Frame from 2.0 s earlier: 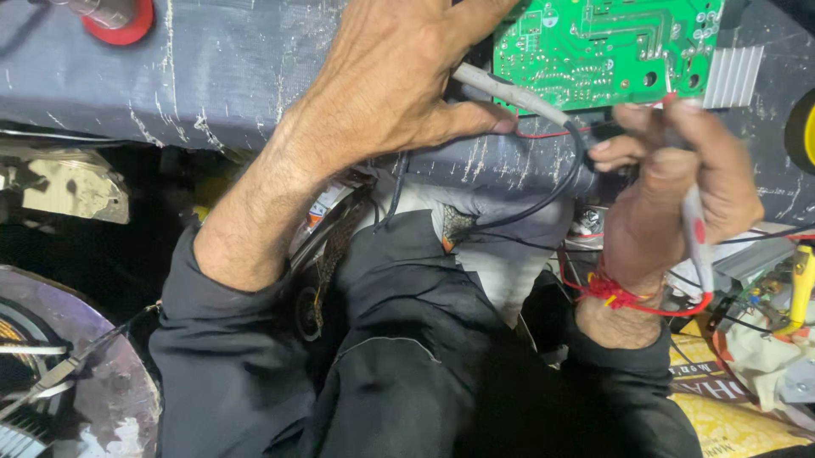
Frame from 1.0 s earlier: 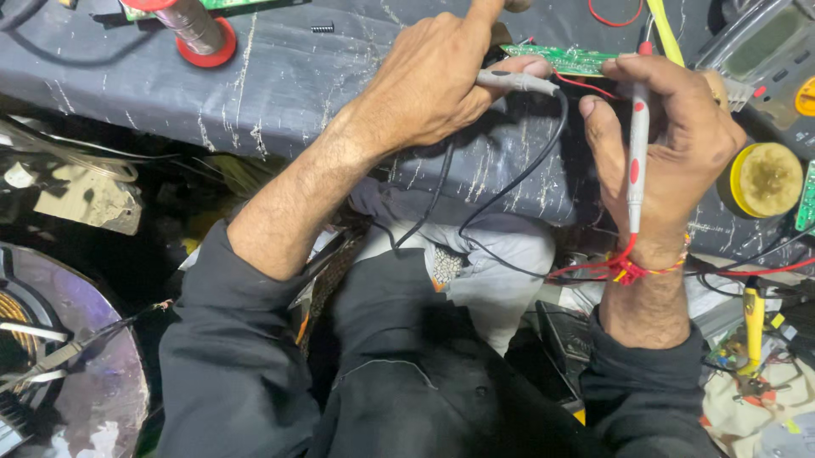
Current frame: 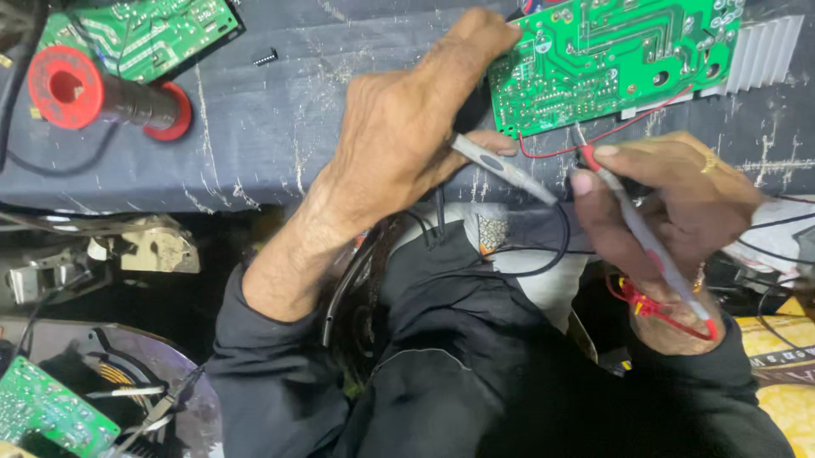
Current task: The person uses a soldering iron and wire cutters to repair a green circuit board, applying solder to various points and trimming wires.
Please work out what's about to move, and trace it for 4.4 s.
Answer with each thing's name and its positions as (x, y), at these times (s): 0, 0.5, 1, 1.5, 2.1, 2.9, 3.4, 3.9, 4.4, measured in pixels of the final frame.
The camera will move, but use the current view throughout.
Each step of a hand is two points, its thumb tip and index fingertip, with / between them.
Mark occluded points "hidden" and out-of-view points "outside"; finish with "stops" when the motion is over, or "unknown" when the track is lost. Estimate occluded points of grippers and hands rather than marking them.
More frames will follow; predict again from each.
green circuit board with heatsink: (614, 57) (625, 73) (618, 72) (623, 72) (625, 78) (630, 85) stops
grey and red multimeter probe: (641, 232) (637, 244) (635, 242) (637, 246) (633, 244) (632, 250) (623, 254) (631, 250) (634, 247)
grey and black multimeter probe: (497, 167) (505, 174) (500, 169) (505, 171) (502, 176) (509, 183) stops
left hand: (507, 151)/(491, 38) (521, 161)/(512, 44) (516, 161)/(498, 53) (523, 160)/(490, 67) (526, 163)/(492, 84) (533, 164)/(487, 110) (532, 167)/(486, 121) (530, 166)/(473, 132) (530, 164)/(469, 134)
right hand: (574, 173)/(600, 157) (572, 173)/(593, 157) (571, 170)/(594, 161) (575, 168)/(595, 159) (575, 169)/(595, 162) (574, 177)/(594, 154) (567, 191)/(574, 171) (574, 180)/(594, 160) (576, 171)/(597, 163)

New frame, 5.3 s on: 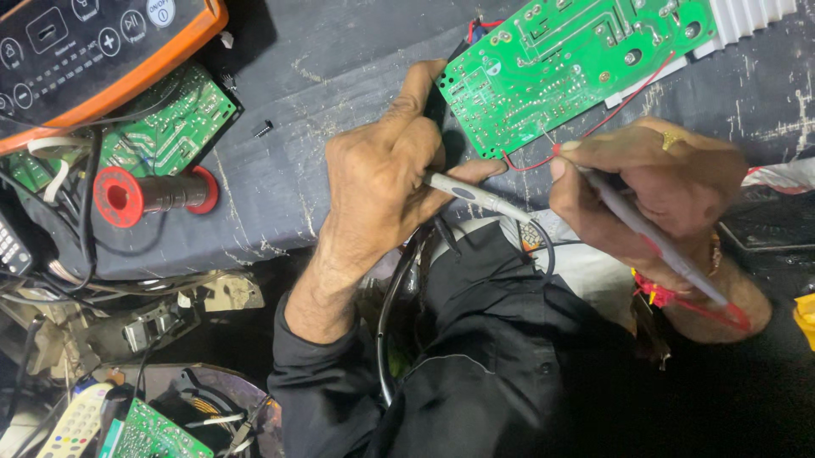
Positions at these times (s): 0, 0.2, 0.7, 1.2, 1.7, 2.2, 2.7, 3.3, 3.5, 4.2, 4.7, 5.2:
right hand: (555, 160)/(570, 144) (555, 163)/(570, 149) (559, 161)/(570, 148) (562, 162)/(574, 142) (554, 174)/(560, 154) (557, 159)/(570, 146) (555, 177)/(562, 159) (554, 163)/(572, 148) (554, 166)/(573, 154) (554, 169)/(566, 149) (550, 175)/(562, 158) (544, 169)/(561, 160)

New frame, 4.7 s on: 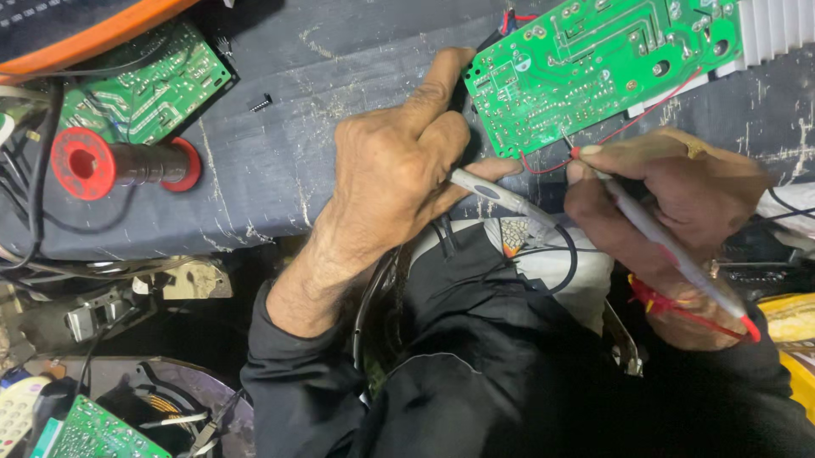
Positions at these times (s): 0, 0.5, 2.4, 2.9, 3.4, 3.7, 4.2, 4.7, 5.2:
grey and red multimeter probe: (658, 237) (670, 241) (536, 281) (536, 281) (536, 281) (536, 281) hidden hidden hidden
red spool of solder wire: (126, 163) (126, 163) (108, 146) (105, 282) (424, 159) (531, 171) outside outside (579, 159)
left hand: (512, 166)/(443, 145) (514, 169)/(440, 149) (185, 143)/outside (141, 250)/(7, 317) (456, 205)/(375, 94) (562, 207)/(525, 118) outside outside (593, 184)/(583, 111)

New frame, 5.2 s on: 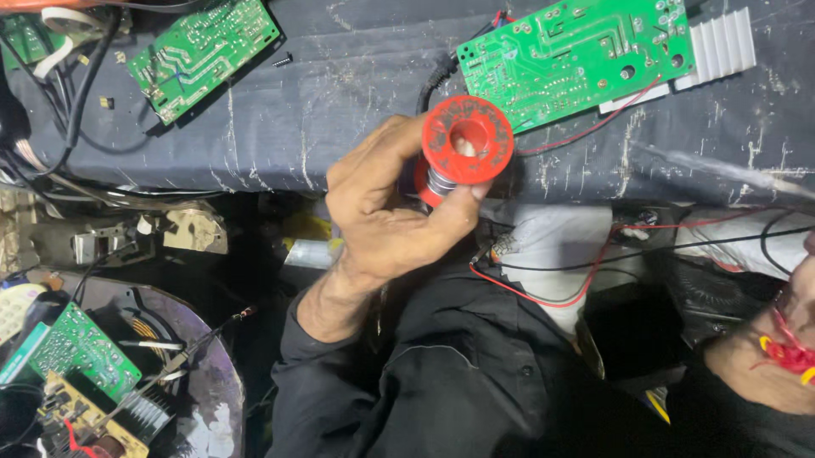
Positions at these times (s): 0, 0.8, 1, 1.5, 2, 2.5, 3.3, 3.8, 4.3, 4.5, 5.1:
red spool of solder wire: (460, 150) (451, 152) (452, 151) (454, 155) (447, 156) (228, 88) (265, 105) stops
yellow soldering iron: (751, 176) (721, 132) (708, 129) (704, 151) (709, 169) (739, 158) (699, 189) (715, 202) (585, 273) (575, 275) (555, 253)
left hand: (478, 175)/(457, 111) (449, 178)/(418, 113) (451, 179)/(421, 118) (454, 182)/(423, 122) (436, 181)/(407, 118) (258, 106)/(172, 73) (335, 178)/(164, 170) (445, 165)/(356, 40) (458, 159)/(387, 43) (462, 156)/(392, 36) (468, 159)/(412, 34)
right hand: (733, 157)/(758, 134) (714, 144)/(737, 119) (695, 145)/(720, 117) (698, 161)/(727, 130) (700, 180)/(733, 152) (696, 189)/(731, 162) (688, 206)/(727, 180) (675, 223)/(716, 199) (577, 299)/(602, 287) (559, 318)/(588, 303) (547, 271)/(566, 271)

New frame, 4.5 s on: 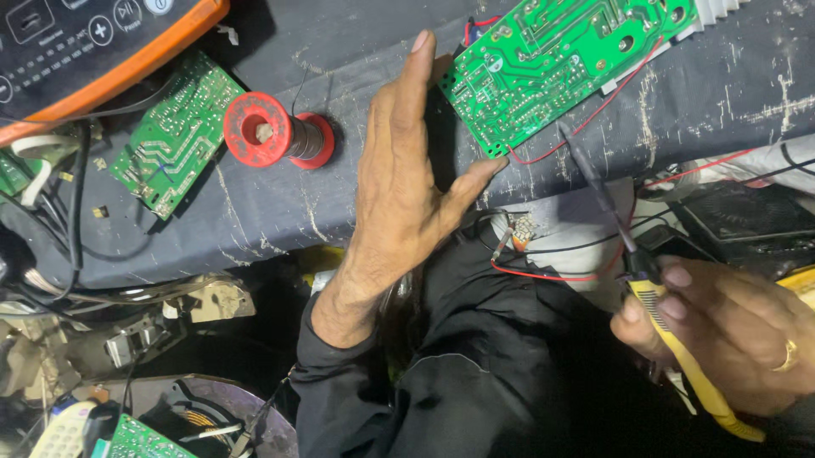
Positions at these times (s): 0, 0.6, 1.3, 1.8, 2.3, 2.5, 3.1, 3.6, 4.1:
yellow soldering iron: (642, 270) (621, 258) (623, 260) (626, 259) (632, 260) (635, 262) (627, 253) (697, 275) outside
left hand: (502, 164)/(412, 55) (509, 166)/(434, 49) (510, 166)/(436, 51) (512, 165)/(447, 53) (514, 164)/(442, 54) (511, 163)/(440, 53) (505, 161)/(440, 51) (498, 157)/(427, 47) (458, 146)/(379, 62)
right hand: (626, 317)/(661, 303) (612, 277)/(638, 280) (620, 287)/(641, 287) (622, 292)/(646, 286) (626, 290)/(652, 285) (625, 295)/(655, 289) (620, 288)/(644, 279) (669, 308)/(698, 281) outside

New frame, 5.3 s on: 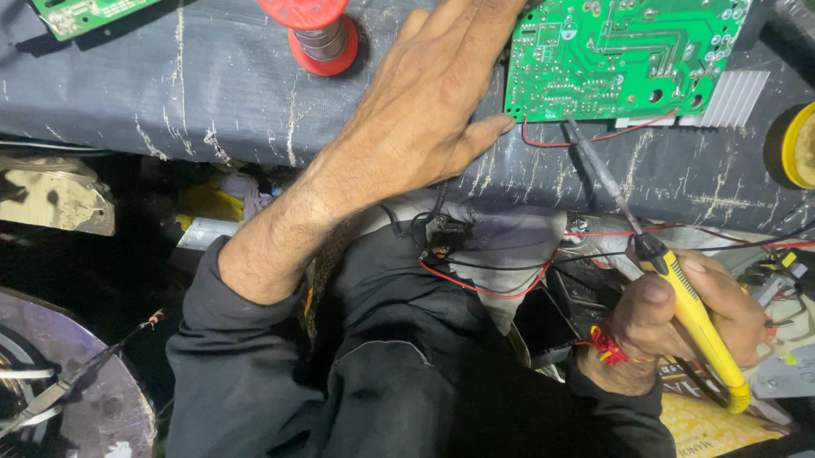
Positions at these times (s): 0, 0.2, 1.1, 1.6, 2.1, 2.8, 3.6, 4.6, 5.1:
yellow soldering iron: (656, 254) (657, 253) (654, 252) (661, 260) (655, 254) (655, 255) (650, 267) (641, 285) (631, 283)
left hand: (506, 128)/outside (505, 128)/outside (504, 129)/outside (507, 131)/outside (509, 130)/outside (510, 134)/outside (504, 139)/outside (507, 148)/outside (508, 151)/outside
right hand: (657, 284)/(704, 270) (654, 280)/(705, 268) (652, 276)/(702, 265) (653, 294)/(709, 267) (658, 278)/(707, 267) (655, 276)/(705, 272) (640, 289)/(691, 279) (620, 314)/(634, 300) (617, 309)/(633, 295)

